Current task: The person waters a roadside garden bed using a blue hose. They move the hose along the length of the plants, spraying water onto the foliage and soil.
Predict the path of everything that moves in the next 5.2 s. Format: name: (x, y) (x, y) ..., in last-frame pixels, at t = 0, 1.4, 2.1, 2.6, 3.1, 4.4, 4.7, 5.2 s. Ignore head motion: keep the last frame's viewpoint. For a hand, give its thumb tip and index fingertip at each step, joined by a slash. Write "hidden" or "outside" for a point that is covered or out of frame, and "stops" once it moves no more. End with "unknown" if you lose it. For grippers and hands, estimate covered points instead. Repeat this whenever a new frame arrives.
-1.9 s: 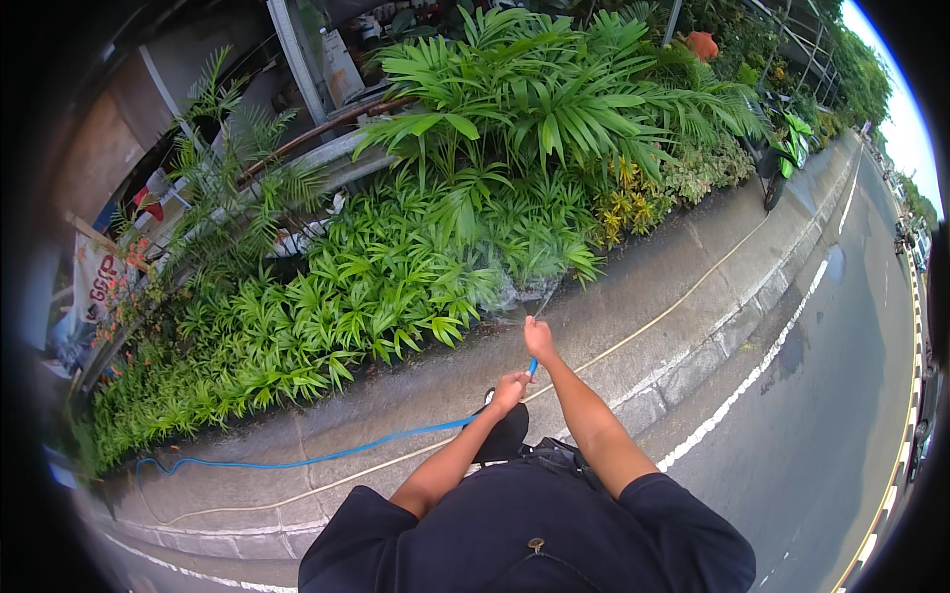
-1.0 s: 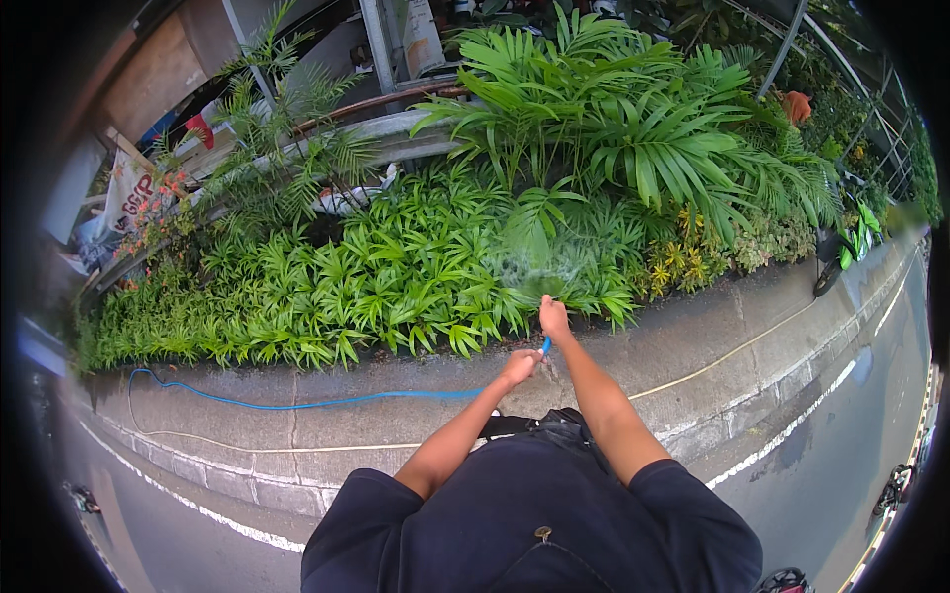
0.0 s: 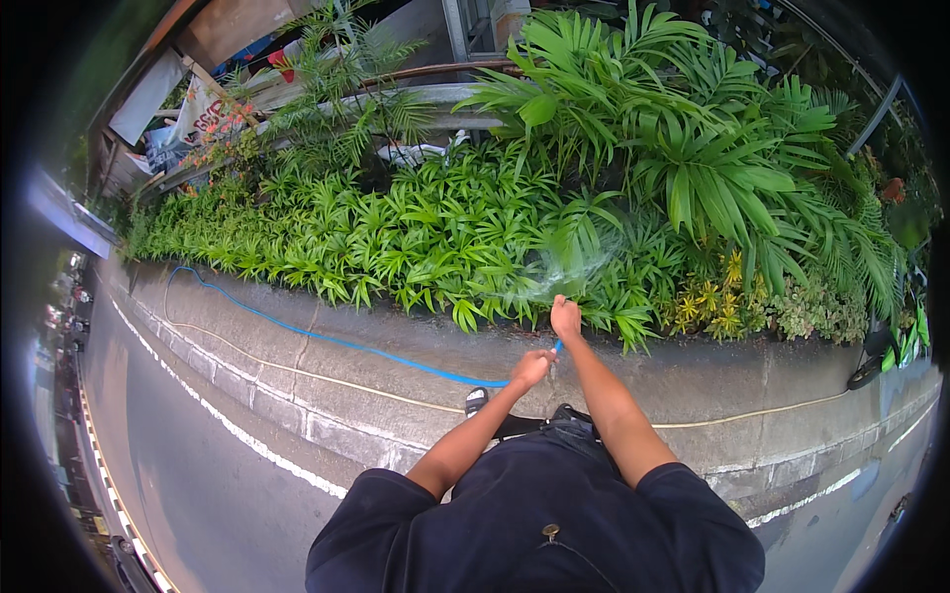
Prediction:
blue garden hose: (371, 350) (359, 360) (376, 360) (377, 360) (343, 364) (314, 366) (315, 368) (302, 367)
left hand: (552, 353)/(553, 363) (518, 342)/(523, 349) (552, 347)/(557, 357) (565, 351)/(569, 363) (496, 341)/(504, 348) (426, 374)/(437, 377) (427, 379)/(439, 382) (404, 379)/(416, 380)
right hand: (560, 295)/(558, 309) (500, 276)/(502, 294) (553, 286)/(552, 301) (569, 291)/(570, 306) (476, 279)/(482, 291) (404, 316)/(415, 328) (408, 322)/(420, 334) (378, 321)/(390, 332)

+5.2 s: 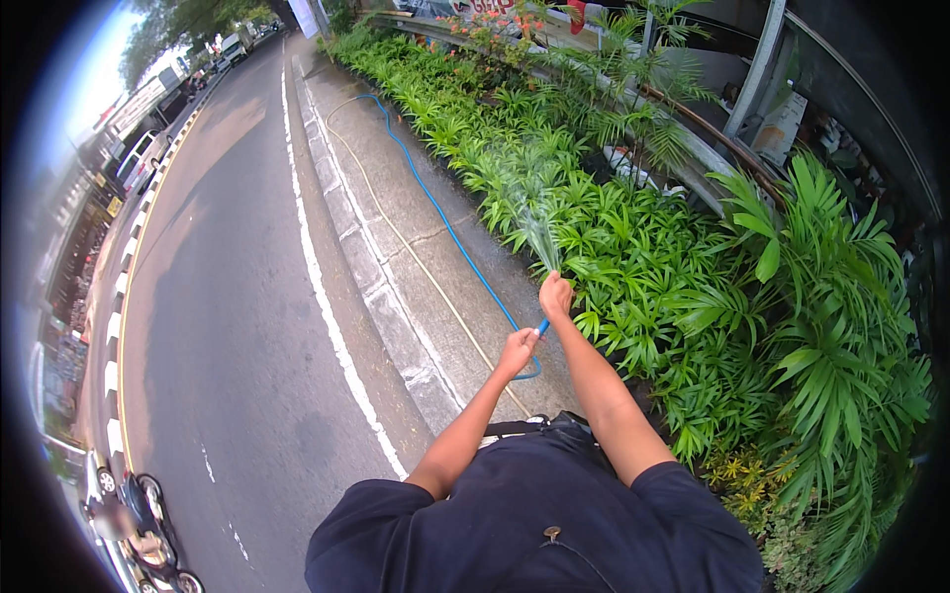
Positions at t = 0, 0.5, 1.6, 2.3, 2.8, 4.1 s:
blue garden hose: (462, 248) (458, 245) (454, 244) (472, 256) (498, 280) (528, 357)
left hand: (537, 332)/(543, 341) (529, 330)/(535, 338) (516, 330)/(523, 337) (570, 352)/(572, 362) (617, 387)/(615, 399) (621, 458)/(617, 461)
right hand: (556, 272)/(551, 288) (542, 267)/(539, 284) (528, 265)/(526, 281) (583, 293)/(578, 308) (640, 335)/(633, 349) (649, 398)/(638, 408)

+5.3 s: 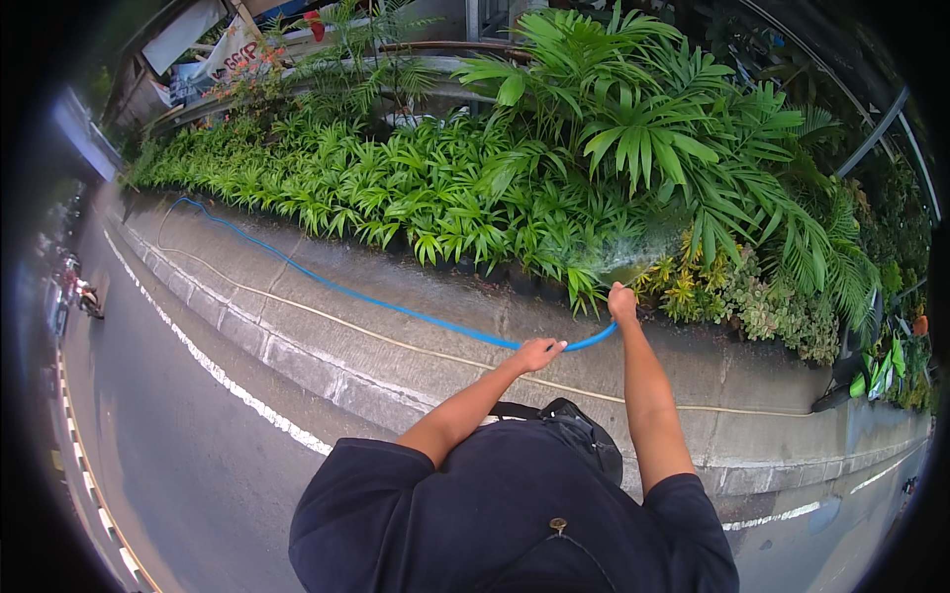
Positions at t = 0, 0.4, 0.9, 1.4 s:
blue garden hose: (398, 308) (381, 304) (440, 321) (444, 315)
left hand: (563, 344)/(551, 354) (524, 339)/(516, 359) (621, 337)/(607, 360) (615, 343)/(600, 368)
right hand: (615, 285)/(613, 298) (560, 273)/(558, 292) (638, 276)/(635, 290) (631, 282)/(627, 295)

